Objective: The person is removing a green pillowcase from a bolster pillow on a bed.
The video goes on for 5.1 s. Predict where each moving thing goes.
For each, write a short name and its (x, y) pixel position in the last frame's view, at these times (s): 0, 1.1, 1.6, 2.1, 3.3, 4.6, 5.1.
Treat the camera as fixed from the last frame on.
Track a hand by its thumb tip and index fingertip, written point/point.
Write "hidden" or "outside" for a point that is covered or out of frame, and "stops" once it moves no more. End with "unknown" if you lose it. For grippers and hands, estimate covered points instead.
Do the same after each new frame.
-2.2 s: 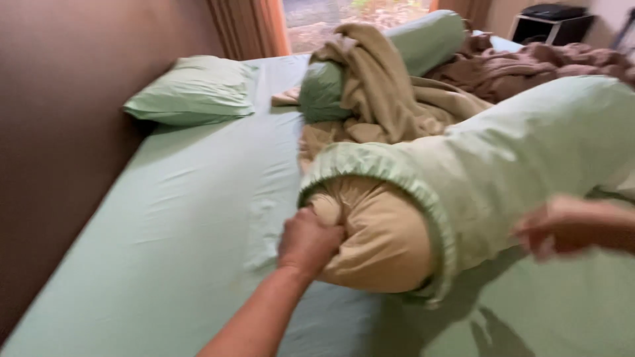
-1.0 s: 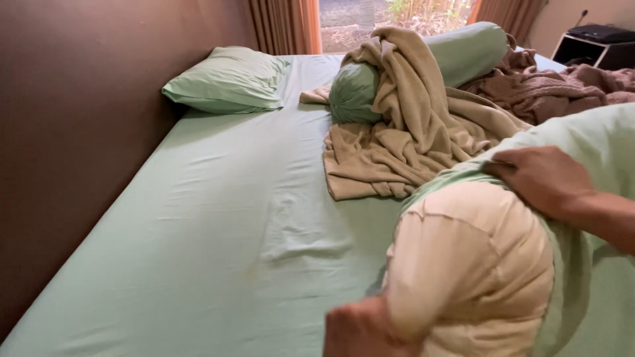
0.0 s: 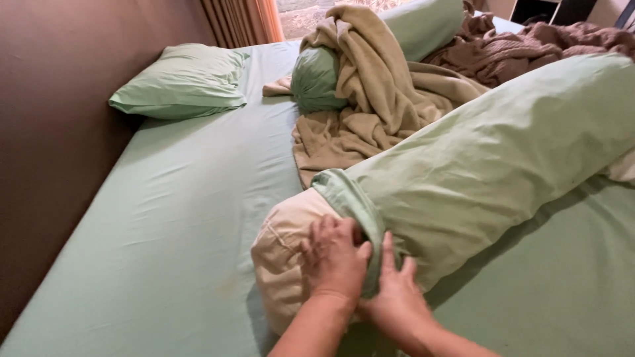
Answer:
beige bolster pillow: (293, 253) (318, 227) (400, 271) (354, 256) (381, 293) (337, 266) (329, 281)
green bolster pillowcase: (476, 164) (505, 164) (529, 158) (503, 156) (501, 184) (571, 192) (576, 223)
left hand: (366, 244)/(353, 241) (388, 264)/(390, 241) (439, 301)/(471, 286) (302, 246)/(312, 243) (331, 252)/(342, 242) (390, 215)/(352, 204) (427, 273)/(367, 215)
right hand: (350, 299)/(394, 233) (405, 283)/(448, 233) (530, 250)/(563, 257) (491, 233)/(515, 228) (369, 216)/(370, 188) (491, 243)/(486, 221) (436, 219)/(433, 181)

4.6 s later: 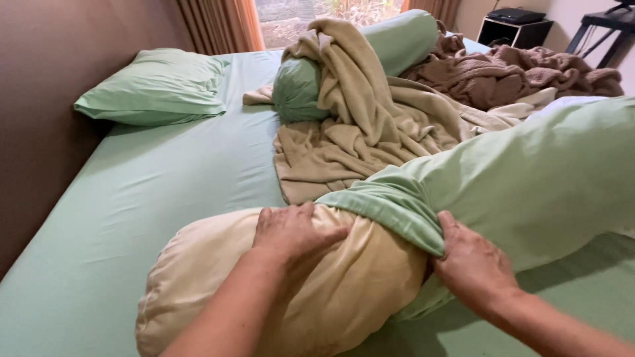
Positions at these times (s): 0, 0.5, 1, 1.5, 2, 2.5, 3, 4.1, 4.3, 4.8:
beige bolster pillow: (298, 288) (290, 305) (299, 284) (282, 286) (283, 294) (254, 306) (322, 292) (257, 278) (246, 272) (236, 280)
green bolster pillowcase: (511, 193) (518, 224) (513, 221) (493, 229) (509, 245) (513, 246) (563, 264) (483, 237) (466, 229) (481, 228)
left hand: (348, 229)/(309, 218) (387, 286)/(326, 228) (329, 217)/(321, 212) (269, 258)/(275, 249) (329, 222)/(312, 225) (348, 263)/(300, 235) (379, 239)/(349, 233) (301, 259)/(279, 273) (288, 253)/(273, 274) (332, 241)/(293, 236)
right hand: (446, 248)/(440, 225) (393, 228)/(387, 189) (434, 169)/(434, 163) (447, 209)/(440, 199) (377, 220)/(384, 177) (377, 238)/(370, 209) (462, 212)/(467, 197) (345, 192)/(352, 135) (352, 186)/(356, 173) (336, 207)/(360, 198)

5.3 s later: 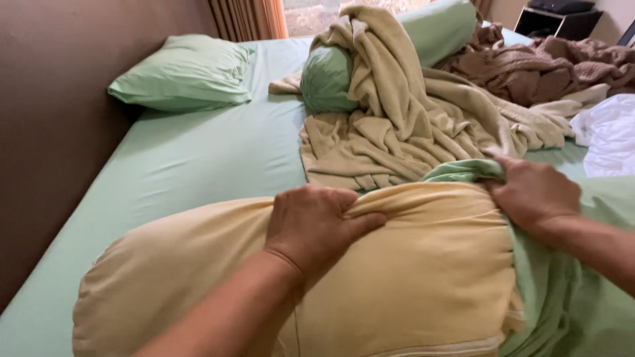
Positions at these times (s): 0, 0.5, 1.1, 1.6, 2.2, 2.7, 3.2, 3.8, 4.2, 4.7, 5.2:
beige bolster pillow: (317, 283) (286, 257) (272, 214) (284, 213) (314, 231) (292, 239) (272, 237) (235, 254) (241, 264) (232, 265) (253, 240)
green bolster pillowcase: (570, 263) (547, 265) (561, 247) (562, 251) (581, 237) (591, 240) (568, 242) (531, 221) (530, 222) (523, 200) (509, 181)
left hand: (386, 217)/(344, 228) (311, 196)/(297, 199) (347, 244)/(368, 211) (394, 241)/(389, 224) (355, 182)/(362, 184) (341, 224)/(389, 202) (356, 223)/(360, 204) (310, 206)/(316, 182) (360, 287)/(375, 220) (371, 244)/(368, 226) (335, 208)/(333, 212)
right hand: (486, 176)/(497, 173) (460, 191)/(470, 164) (422, 258)/(434, 219) (409, 262)/(463, 215) (538, 232)/(525, 183) (521, 230)/(552, 207) (469, 191)/(467, 162) (417, 231)/(434, 195) (395, 250)/(438, 218) (407, 250)/(458, 198) (497, 220)/(492, 169)

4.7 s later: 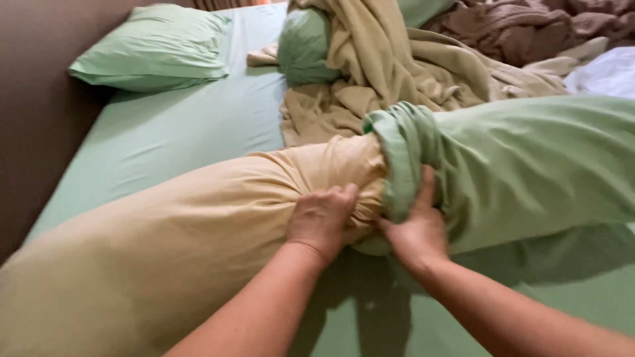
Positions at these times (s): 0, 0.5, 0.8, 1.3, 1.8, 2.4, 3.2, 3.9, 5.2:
beige bolster pillow: (203, 248) (218, 222) (241, 207) (231, 231) (222, 210) (292, 199) (255, 173) (245, 224) (263, 282)
green bolster pillowcase: (501, 169) (488, 150) (517, 157) (487, 177) (458, 170) (492, 175) (438, 161) (438, 186) (520, 210)
left hand: (347, 221)/(343, 203) (303, 185)/(302, 190) (288, 155)/(291, 159) (304, 211)/(312, 179) (350, 226)/(349, 180) (364, 206)/(386, 162) (334, 166)/(330, 172) (345, 221)/(342, 225) (400, 253)/(380, 189)
right hand: (383, 225)/(435, 170) (473, 191)/(469, 138) (475, 193)/(473, 140) (552, 153)/(600, 136) (544, 164)/(541, 163) (589, 153)/(575, 157) (581, 156)/(578, 172) (607, 154)/(608, 171) (588, 120)/(579, 134)

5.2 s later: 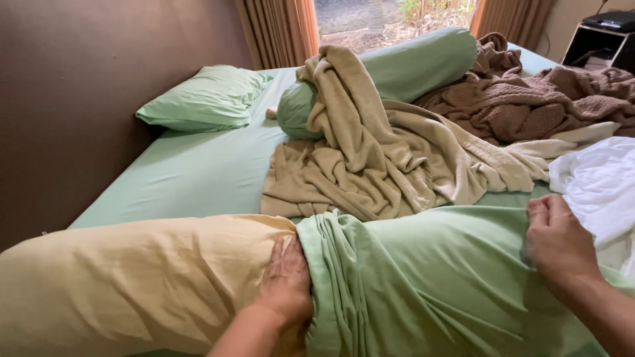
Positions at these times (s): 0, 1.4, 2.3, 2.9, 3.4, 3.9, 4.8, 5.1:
beige bolster pillow: (159, 288) (150, 310) (152, 302) (127, 298) (138, 292) (167, 277) (160, 285) (153, 284)
green bolster pillowcase: (442, 283) (458, 289) (444, 292) (445, 249) (443, 246) (436, 266) (443, 261) (438, 264)
left hand: (310, 295)/(307, 228) (307, 264)/(306, 250) (301, 280)/(296, 268) (290, 246)/(280, 242) (293, 246)/(281, 239) (319, 273)/(312, 263) (332, 282)/(329, 266) (335, 286)/(335, 269)
right hand: (533, 202)/(529, 215) (523, 206)/(526, 215) (467, 242)/(471, 237) (523, 179)/(517, 176) (549, 181)/(556, 189) (440, 233)/(452, 231) (336, 283)/(354, 227) (339, 298)/(362, 234)

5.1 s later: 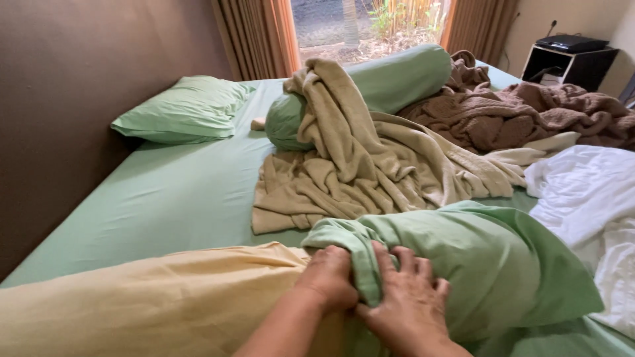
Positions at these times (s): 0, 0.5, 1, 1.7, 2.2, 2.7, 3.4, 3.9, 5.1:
beige bolster pillow: (169, 307) (203, 288) (226, 315) (259, 343) (267, 336) (251, 337) (275, 322) (287, 261) (317, 312)
green bolster pillowcase: (456, 268) (461, 252) (479, 251) (515, 259) (517, 256) (504, 268) (514, 263) (495, 187) (545, 243)
left hand: (358, 296)/(354, 279) (340, 273)/(368, 247) (364, 311)/(383, 292) (428, 352)/(431, 342) (422, 312)/(419, 321) (387, 322)/(337, 284) (380, 300)/(358, 287) (392, 241)/(389, 235) (463, 301)/(450, 290)
right hand: (360, 308)/(378, 242) (430, 282)/(423, 218) (485, 292)/(464, 232) (474, 261)/(484, 252) (516, 272)/(501, 259) (420, 283)/(416, 236) (479, 251)/(477, 228) (522, 239)/(521, 211) (502, 242)/(491, 227)

